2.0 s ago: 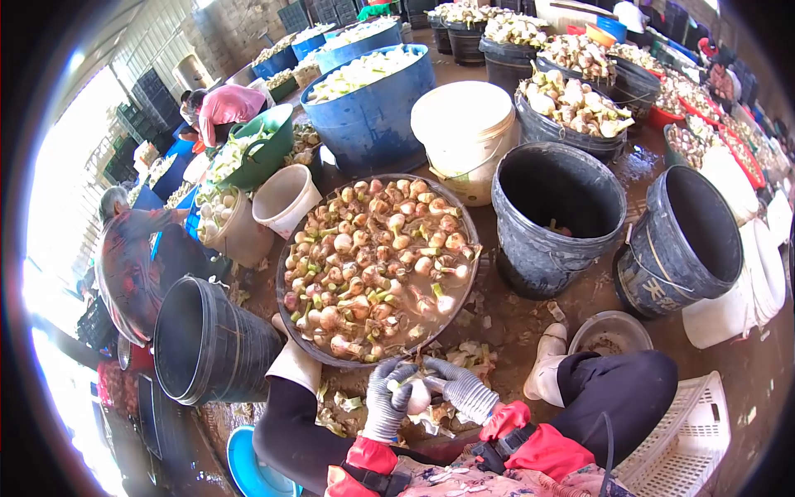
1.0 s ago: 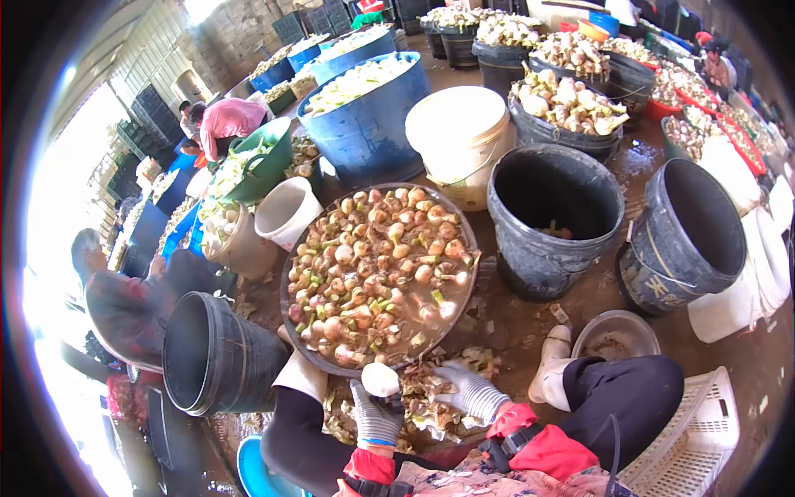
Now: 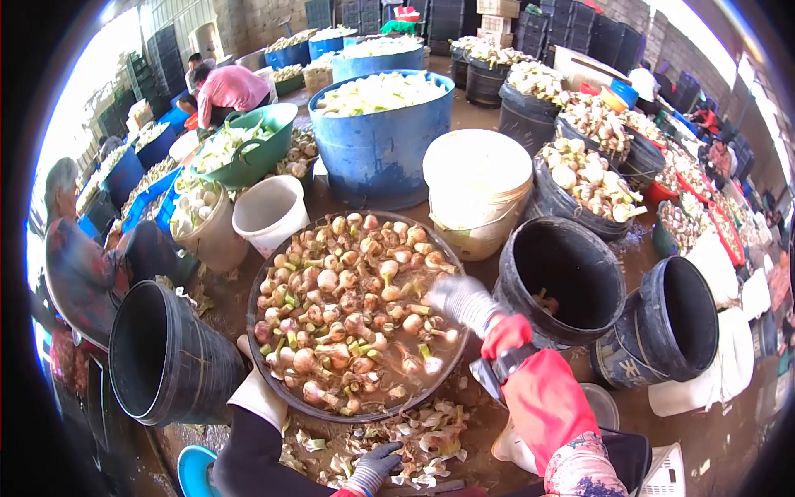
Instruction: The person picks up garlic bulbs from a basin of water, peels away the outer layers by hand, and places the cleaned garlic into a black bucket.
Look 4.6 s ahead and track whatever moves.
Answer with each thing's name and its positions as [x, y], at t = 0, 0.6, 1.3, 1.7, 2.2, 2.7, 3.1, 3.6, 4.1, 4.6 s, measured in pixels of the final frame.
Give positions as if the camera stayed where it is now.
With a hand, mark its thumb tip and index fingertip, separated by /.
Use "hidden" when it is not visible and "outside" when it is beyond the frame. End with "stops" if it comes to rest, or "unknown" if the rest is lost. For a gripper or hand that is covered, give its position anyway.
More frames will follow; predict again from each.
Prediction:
garlic bulb: [432, 364] [408, 420] [417, 449] [401, 450] [391, 447] [351, 448] [364, 431] [550, 279] hidden hidden
garlic bulb: hidden hidden hidden hidden hidden hidden hidden hidden [428, 398] [411, 447]
left hand: [396, 455]/[397, 446] [410, 442]/[388, 414] [426, 459]/[419, 438] [379, 439]/[393, 426] [408, 452]/[382, 434] [320, 435]/[344, 438] [341, 426]/[358, 426] [453, 326]/[450, 321] [435, 404]/[433, 390] [420, 465]/[414, 428]
right hand: [434, 296]/[433, 291] [406, 406]/[415, 383] [438, 443]/[434, 423] [420, 454]/[411, 442] [402, 471]/[395, 460] [447, 459]/[441, 453] [426, 464]/[422, 451] [423, 444]/[420, 431] [438, 422]/[436, 415] [411, 447]/[407, 429]

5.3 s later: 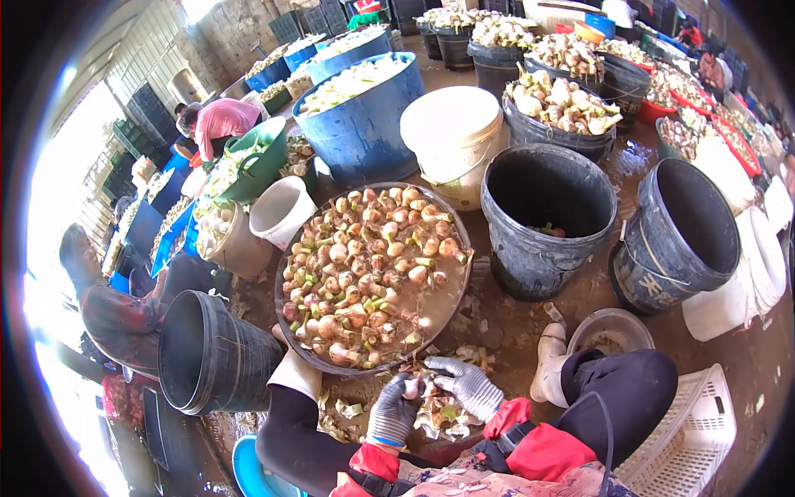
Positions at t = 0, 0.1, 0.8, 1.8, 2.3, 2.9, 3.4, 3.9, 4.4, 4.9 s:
garlic bulb: [411, 388] [398, 385] [423, 386] [404, 384] [401, 392] [404, 390] [371, 386] hidden hidden hidden
garlic bulb: hidden hidden hidden hidden hidden hidden hidden hidden [378, 349] [412, 394]
left hand: [398, 386]/[405, 376] [389, 385]/[395, 377] [430, 392]/[418, 377] [409, 382]/[398, 372] [387, 385]/[398, 376] [385, 392]/[395, 386] [352, 388]/[366, 386] [332, 342]/[322, 337] [389, 359]/[374, 351] [423, 402]/[406, 386]
right hand: [436, 383]/[428, 366] [448, 384]/[442, 366] [429, 376]/[431, 359] [419, 383]/[415, 371] [468, 345]/[463, 339] [429, 363]/[425, 349] [430, 397]/[429, 386] [433, 400]/[429, 393] [424, 377]/[426, 369] [417, 385]/[415, 367]

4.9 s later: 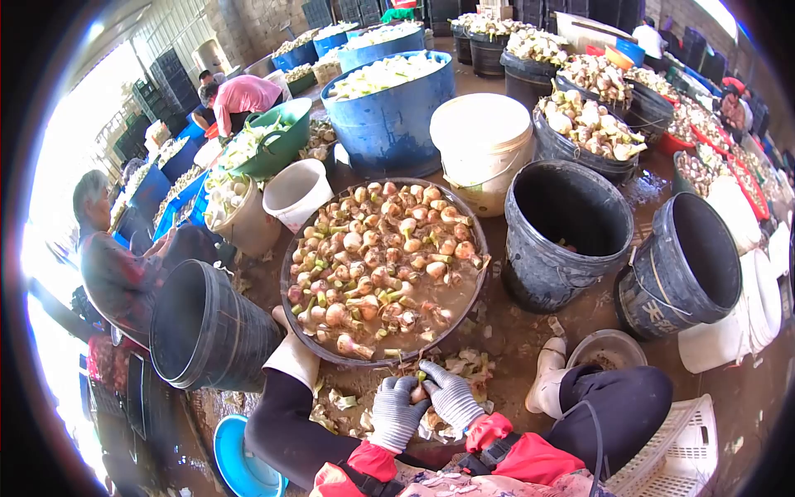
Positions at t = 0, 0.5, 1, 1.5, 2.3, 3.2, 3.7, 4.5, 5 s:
garlic bulb: [419, 391] [416, 385] [407, 395] [403, 384] [408, 393] [384, 375] hidden hidden hidden
left hand: [429, 401]/[414, 383] [402, 375]/[410, 371] [390, 370]/[400, 369] [411, 385]/[399, 377] [397, 387]/[401, 385] [368, 378]/[377, 377] [298, 305]/[301, 302] [423, 390]/[404, 363] [436, 400]/[422, 368]
right hand: [425, 382]/[424, 364] [435, 380]/[427, 367] [416, 401]/[415, 390] [411, 406]/[408, 402] [420, 389]/[419, 372] [441, 362]/[437, 362] [431, 389]/[432, 385] [418, 379]/[411, 368] [427, 379]/[425, 370]

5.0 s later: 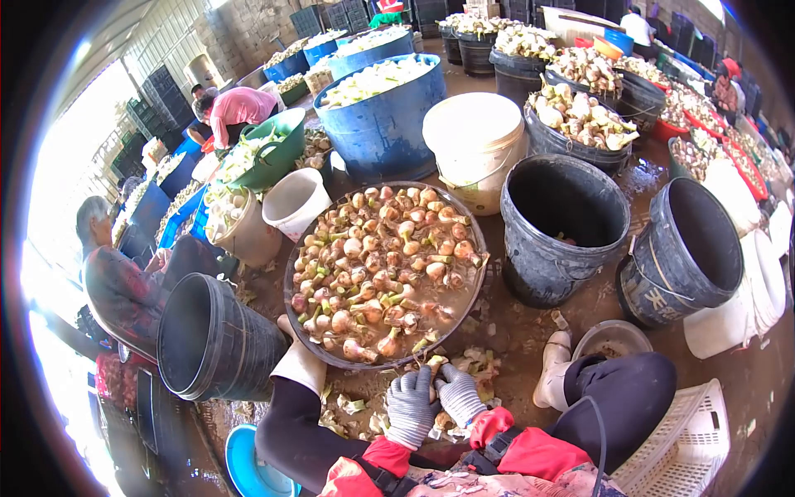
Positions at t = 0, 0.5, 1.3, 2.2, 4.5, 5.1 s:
garlic bulb: [388, 345] [388, 345] [388, 345] [388, 345] [388, 345] [409, 350]
left hand: [442, 399]/[426, 368] [412, 387]/[412, 376] [423, 390]/[407, 371] [414, 404]/[422, 386] [407, 287]/[403, 285] [425, 362]/[404, 339]
right hand: [432, 379]/[430, 370] [430, 380]/[425, 366] [431, 375]/[424, 369] [446, 367]/[445, 356] [444, 383]/[445, 374] [440, 359]/[442, 345]

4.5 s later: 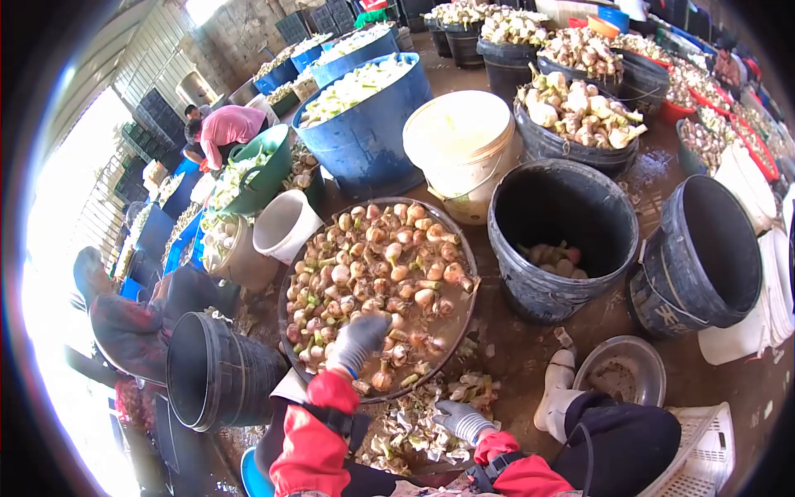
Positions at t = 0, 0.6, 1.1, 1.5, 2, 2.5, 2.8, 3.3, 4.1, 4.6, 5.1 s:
garlic bulb: [381, 380] [395, 388] [421, 427] [400, 430] [402, 419] [394, 424] [400, 422] [399, 447] [376, 419] [416, 402] hidden
left hand: [386, 329]/[384, 324] [411, 402]/[390, 376] [430, 440]/[409, 409] [381, 436]/[398, 417] [383, 419]/[412, 417] [382, 420]/[382, 409] [403, 421]/[390, 406] [385, 459]/[399, 426] [350, 417]/[367, 411] [385, 397]/[397, 397] [448, 311]/[445, 307]
right hand: [434, 417]/[437, 405] [423, 401]/[426, 385] [429, 413]/[427, 397] [419, 420]/[414, 405] [420, 415]/[418, 402] [407, 427]/[406, 413] [410, 432]/[409, 423] [446, 405]/[450, 399] [457, 389]/[454, 379] [434, 439]/[434, 431] [428, 419]/[429, 411]

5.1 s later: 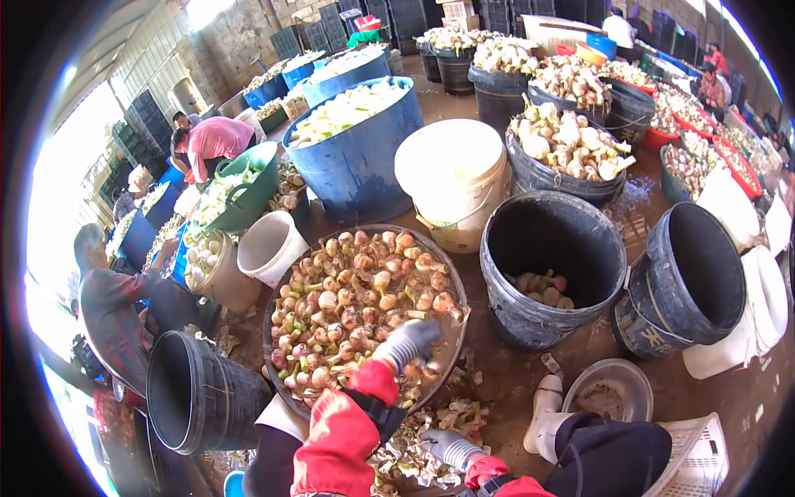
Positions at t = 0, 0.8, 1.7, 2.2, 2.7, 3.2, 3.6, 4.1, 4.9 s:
garlic bulb: hidden [393, 448] [396, 454] [390, 451] [396, 447] [391, 464] [387, 461] [392, 460] [386, 454]
left hand: [440, 341]/[436, 336] [398, 460]/[390, 436] [376, 453]/[384, 438] [384, 445]/[384, 431] [378, 445]/[390, 437] [377, 475]/[387, 449] [383, 470]/[382, 453] [385, 465]/[395, 454] [365, 445]/[372, 442]
right hand: [420, 446]/[420, 439] [408, 444]/[403, 428] [414, 447]/[408, 434] [405, 449]/[400, 447] [411, 447]/[407, 442] [425, 439]/[419, 443] [407, 457]/[398, 435] [412, 453]/[399, 433] [399, 468]/[394, 440]

